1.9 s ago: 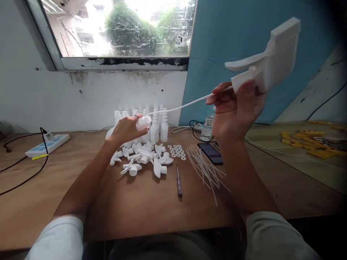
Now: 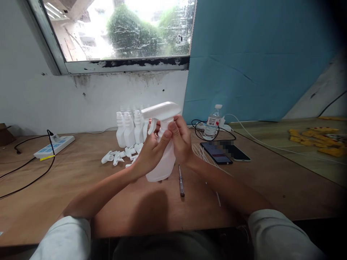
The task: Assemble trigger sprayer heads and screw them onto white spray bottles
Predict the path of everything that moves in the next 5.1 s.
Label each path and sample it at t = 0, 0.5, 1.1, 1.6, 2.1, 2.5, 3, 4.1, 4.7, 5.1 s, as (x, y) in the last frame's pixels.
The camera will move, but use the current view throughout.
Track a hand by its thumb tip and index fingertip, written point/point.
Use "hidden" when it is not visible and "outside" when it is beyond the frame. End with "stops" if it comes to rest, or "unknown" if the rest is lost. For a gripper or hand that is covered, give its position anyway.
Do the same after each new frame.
white plastic spray bottle: (162, 160) (161, 160) (161, 168) (158, 174) (154, 173) stops
white trigger sprayer head with tube: (163, 112) (157, 127) (159, 123) (155, 124) (154, 132) (152, 133) stops
left hand: (171, 130)/(171, 124) (165, 135)/(152, 123) (160, 131)/(148, 123) (157, 121)/(155, 118) (154, 130)/(153, 127) (152, 131)/(149, 133) (153, 131)/(145, 136) (151, 133)/(143, 137) (137, 118)/(139, 118) (138, 121)/(137, 125)
right hand: (171, 125)/(167, 126) (167, 139)/(165, 135) (165, 137)/(167, 131) (157, 134)/(155, 129) (159, 137)/(149, 140) (151, 145)/(149, 137) (151, 143)/(149, 132) (149, 147)/(147, 145) (149, 153)/(145, 154) (146, 151)/(144, 157)

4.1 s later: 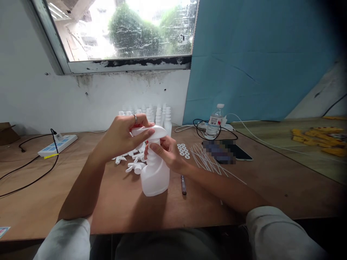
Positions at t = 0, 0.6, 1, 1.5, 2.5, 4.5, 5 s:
white plastic spray bottle: (156, 172) (157, 172) (157, 171) (146, 165) (65, 143) stops
white trigger sprayer head with tube: (153, 133) (155, 133) (155, 133) (139, 127) (50, 119) (44, 118) (44, 118)
left hand: (154, 131)/(146, 135) (141, 117)/(142, 117) (142, 119)/(140, 123) (130, 130)/(128, 128) (52, 117)/(38, 126) (31, 117)/(2, 111) (115, 118)/(110, 115)
right hand: (152, 145)/(150, 143) (152, 151)/(148, 152) (149, 149)/(147, 155) (149, 144)/(140, 133) (214, 96)/(206, 100) unknown

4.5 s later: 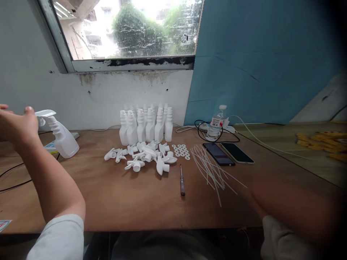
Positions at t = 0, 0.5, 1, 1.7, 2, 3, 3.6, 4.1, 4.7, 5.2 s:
white trigger sprayer head: (161, 165) (161, 165) (161, 165) (168, 176) (168, 172) (166, 173) (164, 173) (166, 174) stops
left hand: (35, 114)/(7, 108) (116, 116)/(111, 114) (157, 160)/(158, 154) (168, 182)/(173, 171) (169, 178)/(171, 170) (168, 177)/(164, 173) (168, 177)/(164, 173) (168, 177)/(165, 175) (166, 177)/(168, 172) (167, 180)/(167, 171)

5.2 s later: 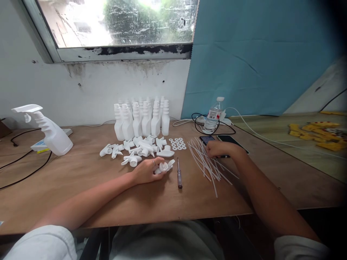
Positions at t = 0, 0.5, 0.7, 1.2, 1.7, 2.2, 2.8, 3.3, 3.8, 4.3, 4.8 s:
thin white dip tube: hidden (195, 129) (190, 133) (192, 136) (181, 129) (187, 146) (172, 138) (167, 133) (166, 134) (161, 134) (159, 139)
left hand: (164, 174)/(164, 165) (163, 173)/(163, 166) (164, 173)/(161, 169) (163, 172)/(159, 172) (164, 174)/(163, 163) (164, 173)/(165, 163) (164, 173)/(165, 163) (164, 172)/(164, 164) (164, 173)/(165, 163) (119, 108)/(116, 104) (119, 113)/(115, 108)
right hand: (212, 156)/(213, 157) (193, 136)/(198, 134) (188, 140)/(192, 138) (182, 152)/(182, 154) (169, 155)/(167, 159) (166, 162)/(166, 166) (163, 160)/(166, 165) (160, 160)/(163, 163) (159, 162)/(165, 166) (160, 165)/(162, 165) (161, 169)/(159, 151)

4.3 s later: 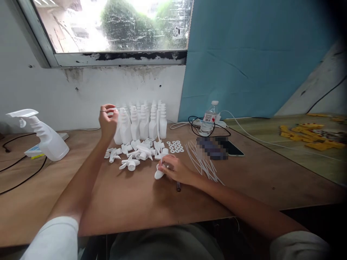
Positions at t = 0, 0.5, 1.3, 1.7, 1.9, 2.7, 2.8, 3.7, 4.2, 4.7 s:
white trigger sprayer head: (160, 172) (159, 172) (161, 177) (186, 136) (190, 109) (155, 120) (155, 119) (154, 122) (155, 124) (156, 125)
white plastic spray bottle: (118, 130) (115, 127) (115, 102) (140, 131) (141, 155) (156, 157) (156, 157) (153, 159) stops
thin white dip tube: (159, 137) (157, 142) (151, 144) (165, 127) (163, 117) hidden hidden hidden hidden hidden
left hand: (118, 112)/(114, 108) (117, 117)/(113, 112) (131, 118)/(141, 113) (143, 138)/(151, 124) (148, 144)/(152, 137) (156, 149)/(155, 146) (155, 150)/(154, 147) (148, 119)/(152, 118) (150, 121)/(155, 119) (151, 121)/(155, 121)
right hand: (158, 169)/(161, 169) (160, 173)/(157, 155) (161, 176)/(156, 154) (182, 124)/(168, 128) (181, 105)/(166, 105) (155, 128)/(159, 125) (156, 128)/(160, 126) (157, 135)/(149, 133) (155, 136)/(150, 135) (153, 136)/(150, 138)

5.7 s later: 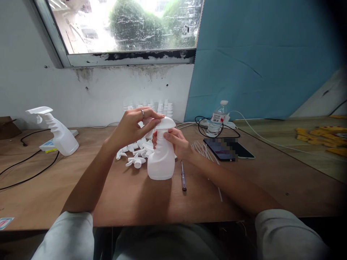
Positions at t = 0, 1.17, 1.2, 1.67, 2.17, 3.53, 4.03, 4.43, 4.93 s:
white trigger sprayer head: (164, 123) (165, 125) (165, 126) (165, 125) (151, 117) hidden (52, 112) (56, 112) (56, 112)
white plastic spray bottle: (161, 159) (163, 161) (163, 161) (164, 161) (154, 156) hidden (72, 140) stops
left hand: (160, 121)/(163, 120) (157, 122)/(166, 118) (156, 122)/(165, 118) (155, 123)/(160, 118) (143, 116)/(145, 114) unknown
right hand: (163, 134)/(158, 135) (161, 142)/(151, 137) (161, 142)/(151, 137) (161, 142)/(156, 143) (163, 137)/(151, 127) (216, 120)/(204, 106) unknown

